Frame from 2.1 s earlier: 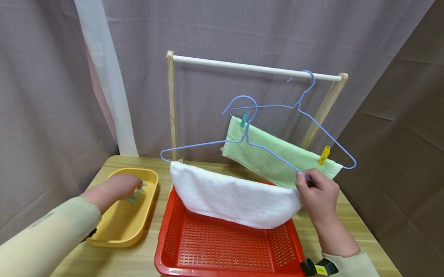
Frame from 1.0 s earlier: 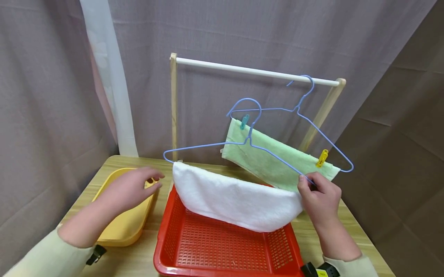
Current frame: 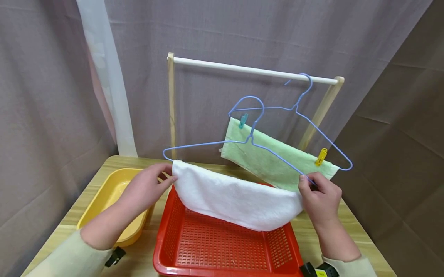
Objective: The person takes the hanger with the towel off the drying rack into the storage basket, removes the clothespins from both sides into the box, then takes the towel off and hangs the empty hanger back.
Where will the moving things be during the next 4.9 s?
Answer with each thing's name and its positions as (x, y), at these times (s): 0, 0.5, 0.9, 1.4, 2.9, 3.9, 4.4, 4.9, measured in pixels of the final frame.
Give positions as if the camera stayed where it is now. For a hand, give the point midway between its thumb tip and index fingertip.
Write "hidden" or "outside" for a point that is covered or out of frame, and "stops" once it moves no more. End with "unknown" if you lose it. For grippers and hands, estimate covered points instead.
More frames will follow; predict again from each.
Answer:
left hand: (185, 174) (186, 177) (189, 182) (190, 189) (192, 204) (189, 207) (192, 193) (189, 178)

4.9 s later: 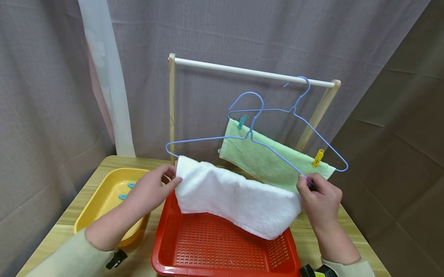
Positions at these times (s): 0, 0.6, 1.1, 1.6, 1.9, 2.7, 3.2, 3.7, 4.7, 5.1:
left hand: (189, 178) (188, 172) (189, 178) (188, 183) (188, 184) (190, 191) (191, 194) (193, 197) (193, 201) (195, 204)

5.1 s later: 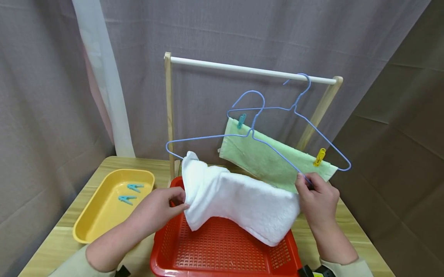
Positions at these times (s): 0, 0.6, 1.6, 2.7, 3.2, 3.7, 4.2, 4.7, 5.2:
white towel: (239, 200) (237, 201) (234, 202) (233, 204) stops
left hand: (194, 206) (193, 207) (190, 193) (185, 170) (182, 174) (178, 180) (176, 187) (175, 192) (177, 197)

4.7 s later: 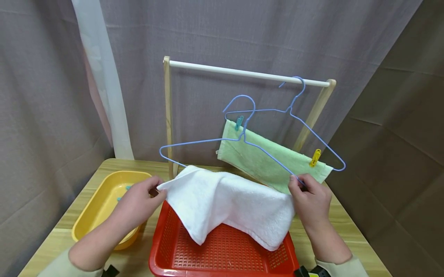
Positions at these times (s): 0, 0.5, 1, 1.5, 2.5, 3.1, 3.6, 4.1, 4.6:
white towel: (228, 203) (228, 205) (230, 206) (232, 206) (234, 207) (232, 208) (231, 209) stops
left hand: (174, 192) (175, 197) (178, 200) (178, 203) (181, 203) (187, 194) (197, 187) (196, 190) (193, 195)

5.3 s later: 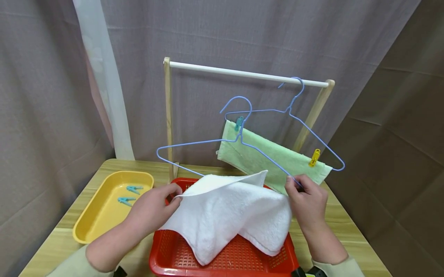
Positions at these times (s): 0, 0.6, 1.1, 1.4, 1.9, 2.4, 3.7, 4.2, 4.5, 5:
white towel: (228, 214) (227, 215) (227, 216) (227, 216) (227, 217) (229, 217) (229, 220) (230, 223) (221, 239) (222, 239)
left hand: (189, 198) (187, 201) (187, 201) (188, 201) (188, 202) (198, 199) (195, 200) (195, 204) (192, 208) (190, 204)

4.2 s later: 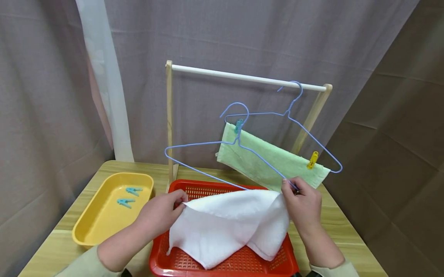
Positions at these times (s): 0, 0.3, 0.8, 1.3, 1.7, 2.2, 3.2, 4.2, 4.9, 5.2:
white towel: (230, 224) (221, 240) stops
blue wire hanger: (239, 142) (241, 140) (242, 139) (244, 134) (245, 130) (247, 120) (242, 112) (240, 98) (230, 97) (223, 100)
left hand: (195, 205) (192, 209) (190, 206) (185, 197) (178, 181) (173, 159) (177, 140) stops
right hand: (293, 183) (295, 184) (297, 183) (298, 178) (299, 174) (298, 165) (288, 153) (283, 140) (272, 136) (267, 137)

